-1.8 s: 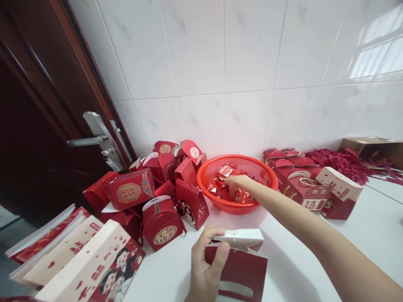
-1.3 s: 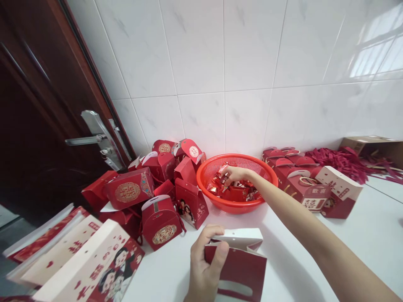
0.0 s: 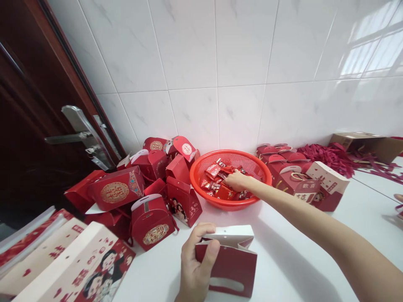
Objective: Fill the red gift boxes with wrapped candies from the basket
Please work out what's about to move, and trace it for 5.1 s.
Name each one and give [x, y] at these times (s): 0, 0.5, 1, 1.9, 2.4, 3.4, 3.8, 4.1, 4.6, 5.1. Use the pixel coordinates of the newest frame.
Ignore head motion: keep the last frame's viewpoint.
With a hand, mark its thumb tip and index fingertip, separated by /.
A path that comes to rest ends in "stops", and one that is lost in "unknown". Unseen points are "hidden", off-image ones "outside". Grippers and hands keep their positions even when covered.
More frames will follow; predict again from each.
right hand: [232, 186]/[227, 189] [231, 187]/[227, 186] [238, 195]/[228, 191] [235, 170]/[236, 168] [235, 172]/[234, 168] [242, 201]/[234, 190] [238, 202]/[233, 202] [233, 197]/[217, 190] [234, 200]/[220, 192] [230, 197]/[231, 194]

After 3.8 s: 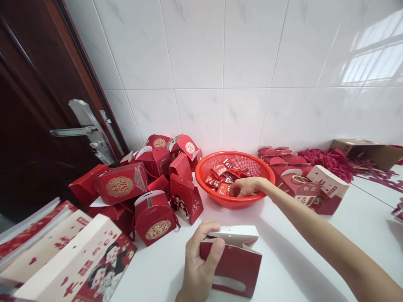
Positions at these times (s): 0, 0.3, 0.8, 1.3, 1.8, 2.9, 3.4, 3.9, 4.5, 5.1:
red gift box with window: [232, 262] [232, 262] [232, 261] [231, 259] [232, 261] [227, 234] [231, 233] [231, 235] stops
dark red wrapped candy: hidden hidden hidden hidden [230, 174] [257, 152] [234, 180] [226, 196] hidden hidden
left hand: [218, 237]/[218, 232] [220, 237]/[218, 232] [219, 237]/[217, 232] [218, 237]/[216, 232] [219, 238]/[217, 231] [215, 209]/[223, 208] [223, 217]/[227, 202] [224, 217]/[227, 201] [223, 218]/[227, 208] [222, 221]/[227, 212]
right hand: [239, 202]/[234, 202] [234, 197]/[218, 190] [234, 200]/[221, 192] [231, 197]/[233, 194] [225, 178]/[234, 178] [249, 157]/[249, 159] [223, 189]/[239, 190] [223, 201]/[239, 206] [243, 174]/[242, 176] unknown

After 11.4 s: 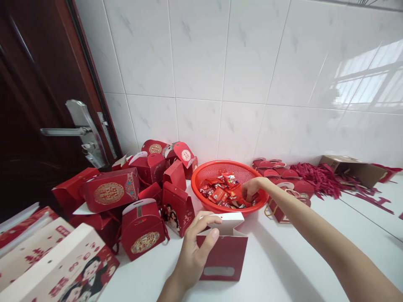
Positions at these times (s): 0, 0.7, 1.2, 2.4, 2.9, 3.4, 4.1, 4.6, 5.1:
right hand: [249, 205]/[248, 202] [246, 214]/[246, 206] [241, 203]/[241, 194] [232, 179]/[234, 172] [234, 180]/[237, 174] [238, 197]/[236, 192] [241, 208]/[236, 197] [240, 185]/[238, 176] [242, 188]/[237, 179]

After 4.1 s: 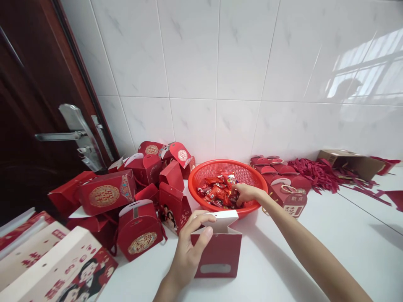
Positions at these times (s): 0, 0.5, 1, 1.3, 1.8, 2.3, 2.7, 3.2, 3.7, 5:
red gift box with window: [217, 248] [217, 249] [217, 250] [219, 250] [222, 254] [223, 258] [223, 262] [219, 253] [218, 247] [226, 245]
dark red candy packet with white emblem: hidden [232, 181] [233, 183] [233, 183] [243, 215] [292, 299] [300, 286] [221, 213] hidden hidden
left hand: [209, 227]/[216, 225] [210, 226]/[217, 224] [210, 227]/[216, 225] [213, 240]/[217, 222] [217, 264]/[223, 232] [216, 252]/[222, 230] [216, 248]/[221, 229] [212, 234]/[215, 218] [213, 237]/[216, 219] [219, 277]/[229, 242]
right hand: [238, 206]/[233, 195] [236, 183]/[234, 175] [237, 187]/[233, 178] [238, 190]/[232, 177] [234, 225]/[225, 226] outside outside/[272, 267] [216, 227]/[211, 216] [216, 202]/[212, 199] [251, 203]/[246, 204]

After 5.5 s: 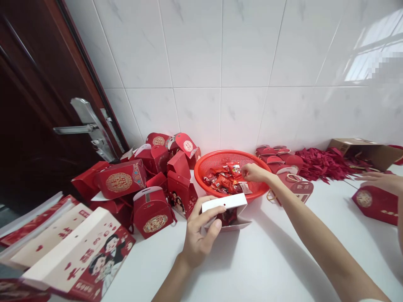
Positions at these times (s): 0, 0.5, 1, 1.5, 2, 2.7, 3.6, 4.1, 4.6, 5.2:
red gift box with window: [225, 215] [226, 215] [226, 216] [227, 258] [354, 146] [302, 166] stops
red gift box with couple picture: [181, 195] [181, 195] [181, 195] [181, 195] [181, 195] [181, 195] [193, 211] [213, 223] [220, 225] [242, 225]
bright red wrapped candy: [244, 174] [249, 199] hidden hidden hidden hidden hidden hidden hidden hidden
left hand: [217, 219]/[226, 210] [217, 213]/[223, 199] [218, 212]/[210, 187] [222, 219]/[223, 220] [223, 217]/[227, 215] [224, 220]/[231, 222] [174, 192]/[171, 186] [201, 203]/[202, 197] [207, 202]/[211, 197] [232, 198]/[237, 196]
right hand: [247, 179]/[243, 180] [233, 208]/[222, 205] [238, 217]/[234, 185] [249, 235]/[241, 228] [394, 143]/[395, 131] [304, 159]/[307, 159] [245, 167]/[244, 166] [239, 196]/[238, 185] [236, 191]/[227, 178] outside

